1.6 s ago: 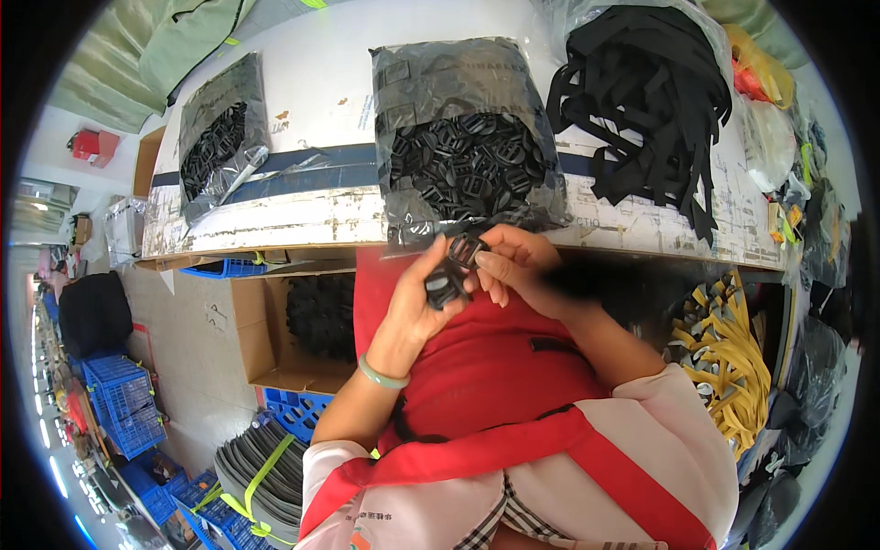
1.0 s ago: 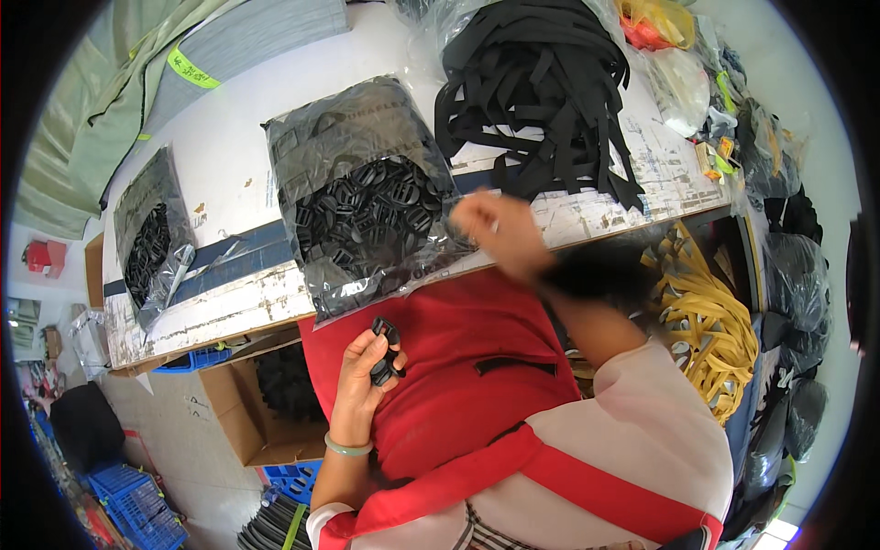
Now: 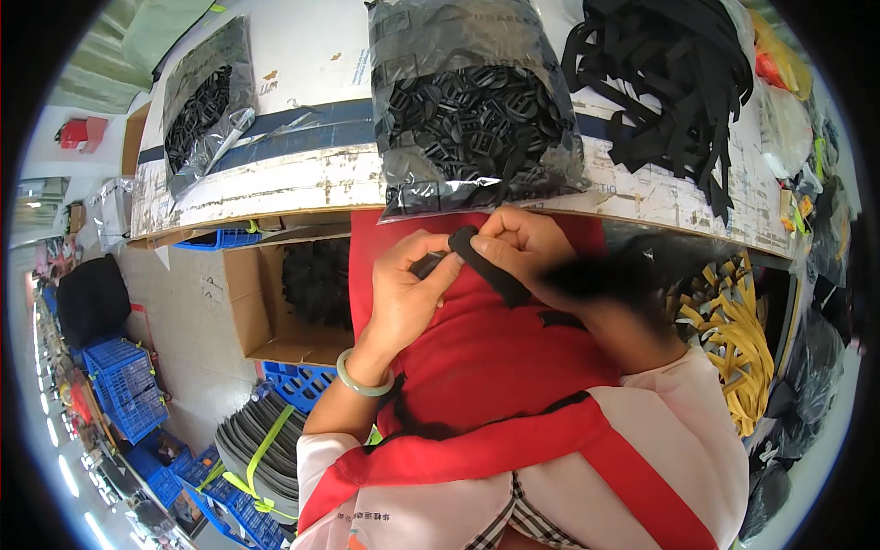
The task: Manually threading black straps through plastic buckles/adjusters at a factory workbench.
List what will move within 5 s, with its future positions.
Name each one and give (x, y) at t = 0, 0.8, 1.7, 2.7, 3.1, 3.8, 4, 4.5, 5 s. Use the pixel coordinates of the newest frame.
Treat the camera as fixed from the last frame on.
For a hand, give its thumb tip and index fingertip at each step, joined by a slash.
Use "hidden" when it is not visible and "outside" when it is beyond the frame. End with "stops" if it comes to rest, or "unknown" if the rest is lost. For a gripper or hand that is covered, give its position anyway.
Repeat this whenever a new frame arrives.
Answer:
handful of black plastic buckles: (425, 267) (429, 274) (429, 298) (399, 321) (393, 327) (377, 342) (381, 334) (406, 319) (447, 302)
black strap: (492, 272) (493, 283) (470, 288) (421, 298) (413, 294) hidden hidden hidden hidden
black plastic buckle: (458, 242) (459, 249) (449, 264) (415, 284) (407, 286) hidden hidden hidden hidden
black plastic buckle: hidden hidden hidden hidden hidden hidden hidden (416, 290) (467, 274)
left hand: (458, 256)/(460, 248) (454, 266)/(454, 255) (435, 256)/(449, 253) (412, 295)/(414, 282) (398, 298)/(398, 288) (373, 313)/(372, 281) (375, 298)/(378, 268) (417, 287)/(422, 274) (462, 276)/(463, 265)
right hand: (480, 248)/(485, 257) (475, 250)/(477, 262) (461, 270)/(456, 260) (434, 277)/(434, 290) (423, 279)/(425, 289) (383, 311)/(377, 311) (397, 297)/(394, 305) (428, 274)/(428, 301) (470, 263)/(469, 283)

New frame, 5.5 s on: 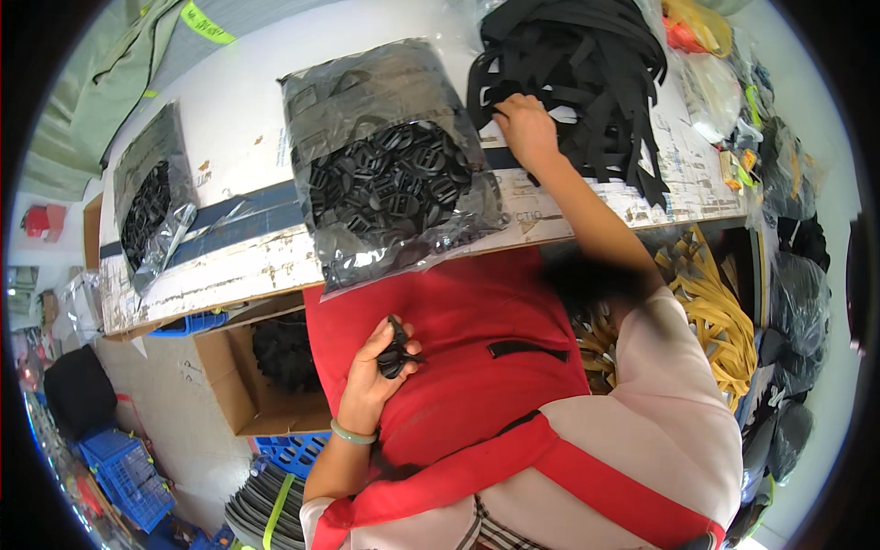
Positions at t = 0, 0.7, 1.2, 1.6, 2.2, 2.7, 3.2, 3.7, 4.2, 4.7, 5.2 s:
handful of black plastic buckles: (392, 357) (391, 358) (348, 347) (352, 354) hidden hidden hidden hidden hidden (376, 391) (385, 372)
black strap: hidden (436, 360) (424, 377) (402, 382) (400, 406) (329, 323) (329, 332) (330, 334) (326, 346) hidden hidden
black plastic buckle: (396, 329) (400, 316) (377, 315) (376, 315) (366, 323) (352, 331) (347, 353) (345, 351) (339, 389) hidden hidden
left hand: (385, 324)/(393, 318) (394, 322)/(391, 316) (379, 328)/(371, 318) (377, 327)/(358, 307) (352, 335)/(344, 318) (346, 338)/(348, 328) (346, 358)/(344, 348) (340, 358)/(337, 348) (331, 398)/(332, 390) (374, 360)/(392, 362) (384, 338)/(392, 354)
right hand: (501, 114)/(500, 107) (414, 323)/(419, 334) (395, 316)/(400, 329) (389, 308)/(385, 311) (375, 318)/(368, 319) (371, 339)/(367, 325) (356, 342)/(364, 355) (359, 359)/(373, 367) (361, 327)/(368, 333) (406, 364)/(398, 359) (621, 160)/(624, 121)

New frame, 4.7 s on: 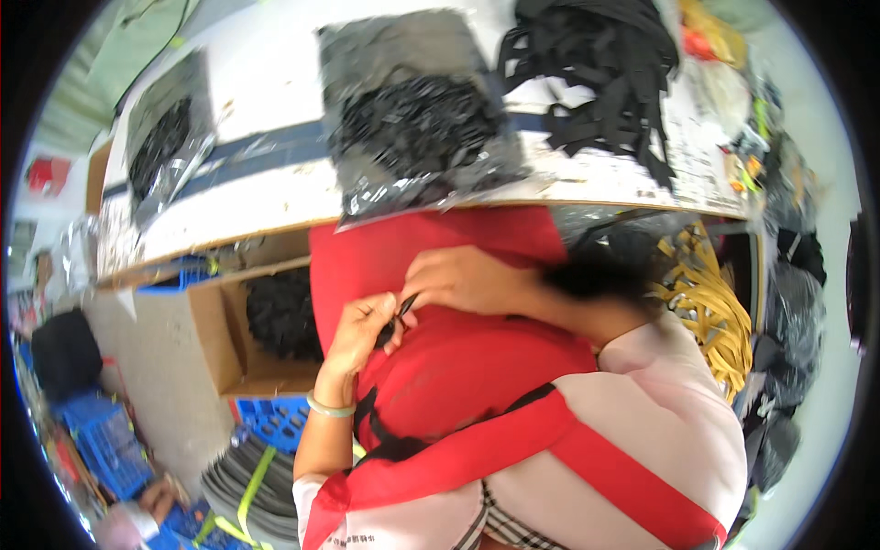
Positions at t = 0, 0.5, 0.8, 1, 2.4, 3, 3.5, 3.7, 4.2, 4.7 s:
handful of black plastic buckles: (386, 333) (398, 314) (400, 305) (406, 302) (379, 289) (319, 280) (331, 289) (336, 293) (348, 302) hidden
pile of black straps: (598, 69) (605, 53) (597, 62) (604, 48) (595, 58) stops
black strap: hidden hidden hidden hidden outside (383, 259) (391, 256) (388, 258) (365, 274) (352, 257)
black plastic buckle: (407, 304) (405, 290) (407, 280) (416, 281) (387, 251) (339, 241) (348, 238) (350, 240) (346, 252) (357, 265)
left hand: (389, 297)/(406, 305) (402, 277)/(407, 296) (401, 267)/(406, 285) (410, 270)/(414, 285) (375, 249)/(389, 259) (344, 256)/(345, 243) (353, 256)/(347, 242) (355, 261)/(350, 247) (343, 262)/(349, 255) (353, 282)/(350, 269)
right hand: (424, 302)/(416, 298) (641, 144)/(647, 109) (585, 127)/(600, 119) (512, 109)/(532, 98) (604, 10)/(608, 1) (369, 243)/(373, 259) (367, 228)/(364, 245) (365, 226)/(361, 240) (372, 270)/(370, 262) (369, 263)/(370, 256)

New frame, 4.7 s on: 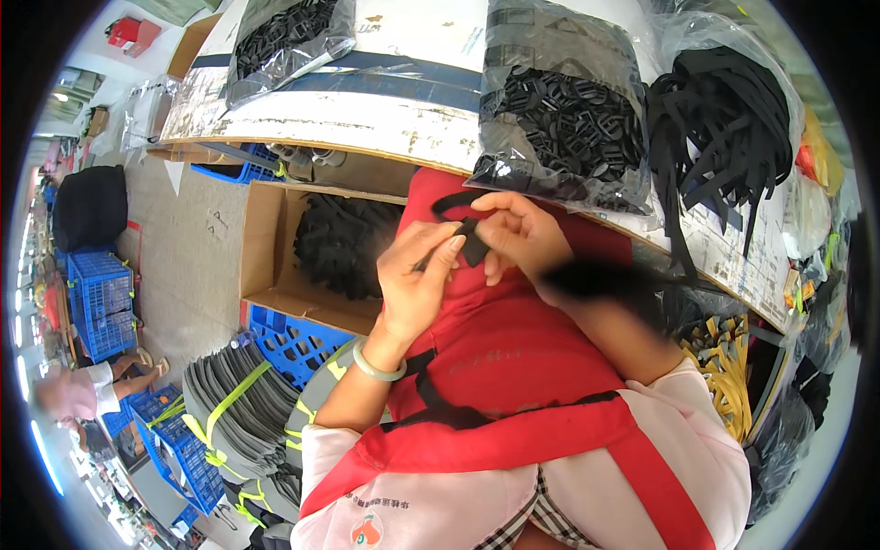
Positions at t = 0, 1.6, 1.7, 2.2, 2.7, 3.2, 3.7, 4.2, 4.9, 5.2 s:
handful of black plastic buckles: hidden (442, 266) (455, 267) (465, 257) (436, 244) (439, 249) (438, 249) hidden hidden hidden
black strap: hidden hidden hidden (758, 127) (516, 254) (517, 259) (511, 260) (516, 258) (482, 254) (471, 256)
black plastic buckle: hidden (457, 230) (472, 229) (482, 218) (470, 212) (475, 214) (471, 214) (479, 224) (473, 230) (467, 245)
left hand: (457, 244)/(459, 230) (449, 230)/(456, 230) (463, 227)/(472, 236) (473, 221)/(483, 229) (472, 229)/(474, 215) (472, 231)/(472, 213) (471, 232)/(471, 217) (468, 238)/(474, 232) (464, 237)/(467, 224) (458, 247)/(464, 237)
right hand: (481, 232)/(481, 225) (666, 185)/(658, 160) (663, 148)/(658, 133) (769, 111)/(763, 97) (500, 222)/(495, 235) (505, 220)/(499, 238) (500, 221)/(492, 238) (495, 214)/(479, 216) (484, 242)/(495, 250) (487, 229)/(489, 244)

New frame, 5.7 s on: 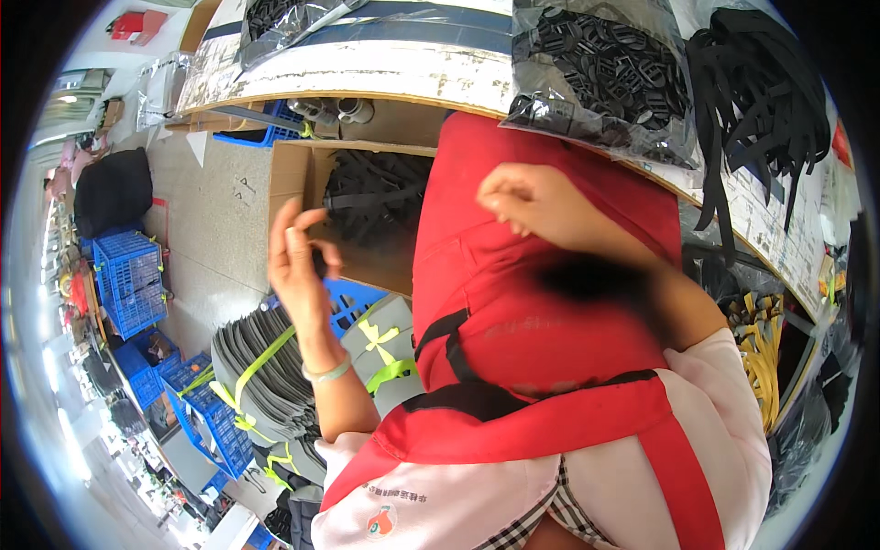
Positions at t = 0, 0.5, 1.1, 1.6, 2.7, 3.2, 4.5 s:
handful of black plastic buckles: (319, 261) (494, 238) (507, 244) (526, 233) (518, 216) hidden hidden
black strap: hidden hidden (715, 180) (710, 182) (598, 222) (579, 224) (555, 211)
black plastic buckle: hidden hidden (529, 211) (551, 203) (559, 185) (559, 194) (555, 188)
left hand: (302, 225)/(304, 200) (483, 179)/(511, 174) (522, 206)/(527, 219) (544, 198)/(551, 212) (552, 199)/(556, 179) (546, 208)/(555, 192) (541, 199)/(544, 185)
right hand: (491, 199)/(486, 203) (495, 225)/(493, 220) (560, 224)/(564, 220) (710, 210)/(703, 186) (594, 194)/(582, 208) (583, 189)/(568, 194) (564, 196)/(569, 186)

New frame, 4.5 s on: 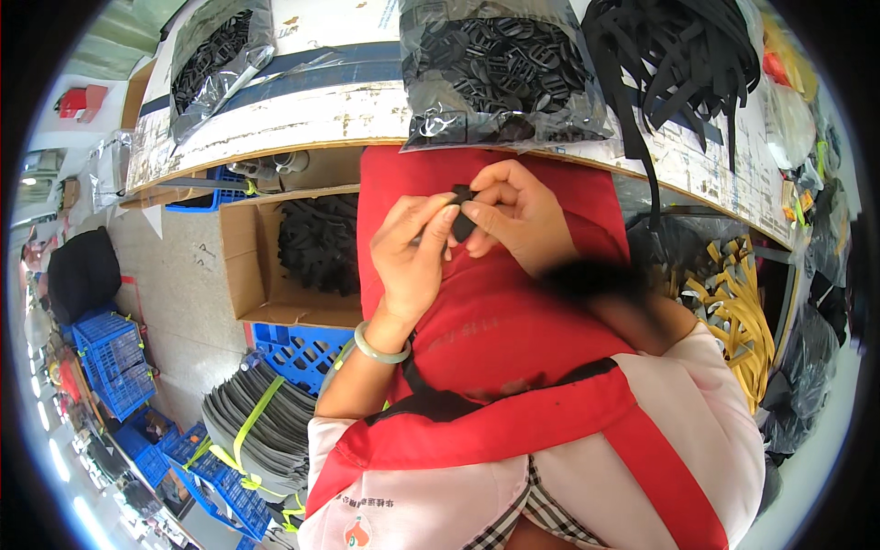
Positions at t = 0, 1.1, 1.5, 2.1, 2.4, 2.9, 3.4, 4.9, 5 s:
handful of black plastic buckles: hidden (386, 235) (437, 268) (447, 226) (451, 238) (425, 224) (432, 220) hidden (427, 251)
black strap: (645, 158) (645, 158) (645, 158) (696, 167) (760, 163) (498, 224) (491, 211) (479, 229) (478, 238)
black plastic buckle: hidden (427, 223) (453, 250) (469, 215) (467, 197) (458, 189) (460, 182) (459, 196) (456, 199)
left hand: (448, 211)/(450, 197) (369, 193)/(412, 202) (450, 240)/(460, 252) (473, 220)/(476, 216) (461, 202)/(472, 205) (461, 207)/(465, 189) (462, 201)/(463, 185) (452, 218)/(456, 204) (443, 210)/(452, 201)
right hand: (470, 202)/(476, 191) (438, 226)/(437, 234) (474, 243)/(458, 239) (690, 185)/(695, 184) (788, 190)/(799, 179) (486, 193)/(482, 210) (483, 177)/(477, 194) (473, 189)/(461, 192) (470, 198)/(461, 200)

